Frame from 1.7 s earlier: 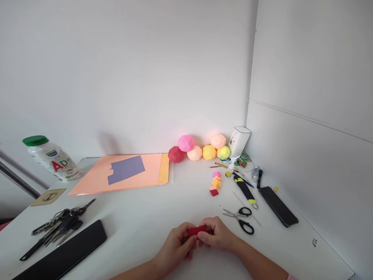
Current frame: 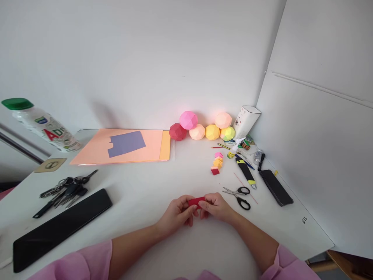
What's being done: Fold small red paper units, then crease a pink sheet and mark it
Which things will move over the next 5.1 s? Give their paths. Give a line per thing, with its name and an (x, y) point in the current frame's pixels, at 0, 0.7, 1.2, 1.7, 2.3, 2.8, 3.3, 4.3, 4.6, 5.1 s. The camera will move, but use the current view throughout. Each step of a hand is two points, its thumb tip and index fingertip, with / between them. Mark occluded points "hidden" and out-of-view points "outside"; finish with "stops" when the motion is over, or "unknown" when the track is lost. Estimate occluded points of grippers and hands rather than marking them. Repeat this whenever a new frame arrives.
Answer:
left hand: (198, 204)/(197, 206) (198, 205)/(197, 207) (197, 206)/(198, 207) (199, 210)/(196, 214) (198, 212)/(194, 214) (196, 216)/(192, 216) (198, 213)/(193, 213) (196, 200)/(193, 206) (194, 198)/(192, 205) (194, 200)/(194, 199)
right hand: (199, 202)/(202, 211) (200, 202)/(203, 213) (199, 202)/(204, 214) (200, 203)/(202, 214) (201, 214)/(200, 216) (202, 215)/(202, 214) (201, 206)/(202, 202) (200, 202)/(199, 203) (202, 197)/(200, 203) (203, 198)/(198, 198)

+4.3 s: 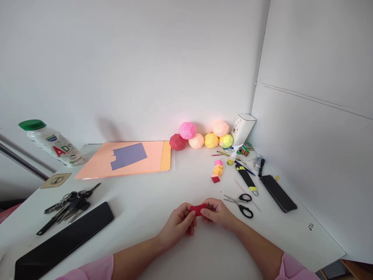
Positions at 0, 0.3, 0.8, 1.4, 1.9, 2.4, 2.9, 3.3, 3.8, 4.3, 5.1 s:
left hand: (197, 209)/(194, 216) (195, 207)/(193, 215) (195, 209)/(195, 208) (197, 210)/(198, 207) (195, 205)/(194, 213) (195, 205)/(195, 214) (197, 209)/(199, 210) (199, 211)/(200, 210) (199, 211)/(199, 213) stops
right hand: (201, 211)/(201, 213) (203, 205)/(201, 213) (203, 207)/(199, 207) (201, 214)/(198, 203) (201, 219)/(200, 211) (198, 220)/(198, 217) (201, 212)/(199, 214) (200, 211)/(199, 214) (201, 213)/(200, 214) (201, 213)/(200, 215) (200, 209)/(201, 216)

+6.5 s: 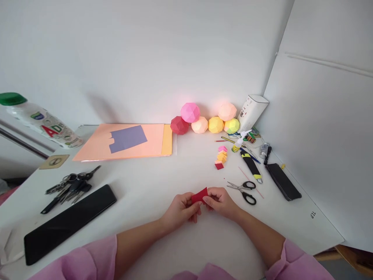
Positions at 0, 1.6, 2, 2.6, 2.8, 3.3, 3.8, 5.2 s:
small red folded paper: (199, 196) hidden (199, 198) (203, 199) (205, 195) (205, 197) (206, 202) (200, 200)

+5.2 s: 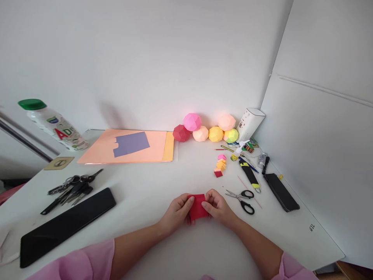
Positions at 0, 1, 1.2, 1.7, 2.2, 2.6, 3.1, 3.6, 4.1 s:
left hand: (196, 197)/(197, 205) (195, 196)/(196, 205) (195, 196)/(198, 203) (196, 199)/(199, 207) (197, 201)/(200, 205) (198, 202)/(200, 206) stops
right hand: (203, 203)/(207, 203) (199, 217)/(197, 210) (199, 212)/(200, 213) (201, 208)/(201, 207) (200, 212)/(199, 208) (201, 209)/(198, 207) (200, 208)/(197, 207) (201, 208)/(198, 204) (201, 207)/(200, 207)

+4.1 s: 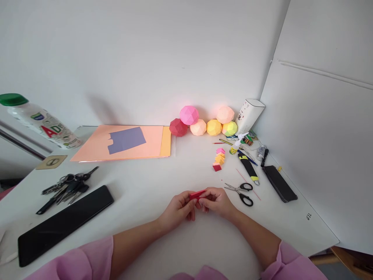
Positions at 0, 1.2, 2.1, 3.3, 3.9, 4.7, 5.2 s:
small red folded paper: (198, 195) (198, 195) (198, 195) (196, 202) (198, 205) (196, 200) (193, 196)
left hand: (197, 199)/(200, 200) (197, 198)/(200, 199) (198, 197)/(199, 200) (196, 210)/(196, 208) (194, 214)/(196, 211) (196, 209)/(196, 207) (195, 201)/(193, 204)
right hand: (200, 201)/(199, 200) (201, 198)/(202, 185) (200, 197)/(200, 201) (200, 202)/(202, 206) (205, 210)/(204, 209) (203, 206)/(203, 205) (207, 193)/(209, 194)

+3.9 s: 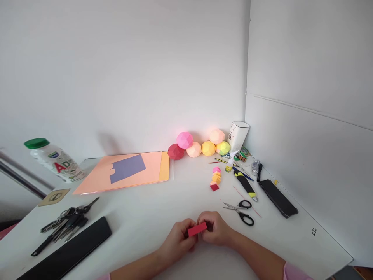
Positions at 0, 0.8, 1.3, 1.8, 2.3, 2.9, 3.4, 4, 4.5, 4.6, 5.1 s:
small red folded paper: (197, 229) (195, 223) (190, 218) (196, 217) (196, 216) (198, 214) (199, 223) (197, 231) stops
left hand: (193, 239)/(195, 236) (194, 233)/(194, 231) (193, 224)/(191, 228) (195, 224)/(191, 228) (193, 217)/(186, 220) (193, 217)/(195, 217) (196, 221)/(191, 229) (196, 221)/(192, 229) (196, 224)/(192, 232) (196, 224)/(192, 232) (195, 220)/(191, 230)
right hand: (204, 234)/(203, 233) (201, 229)/(202, 228) (204, 213)/(207, 215) (200, 217)/(203, 224) (200, 214)/(204, 222) (201, 217)/(199, 217) (198, 221)/(202, 225) (197, 228)/(201, 226) (197, 229)/(201, 230) stops

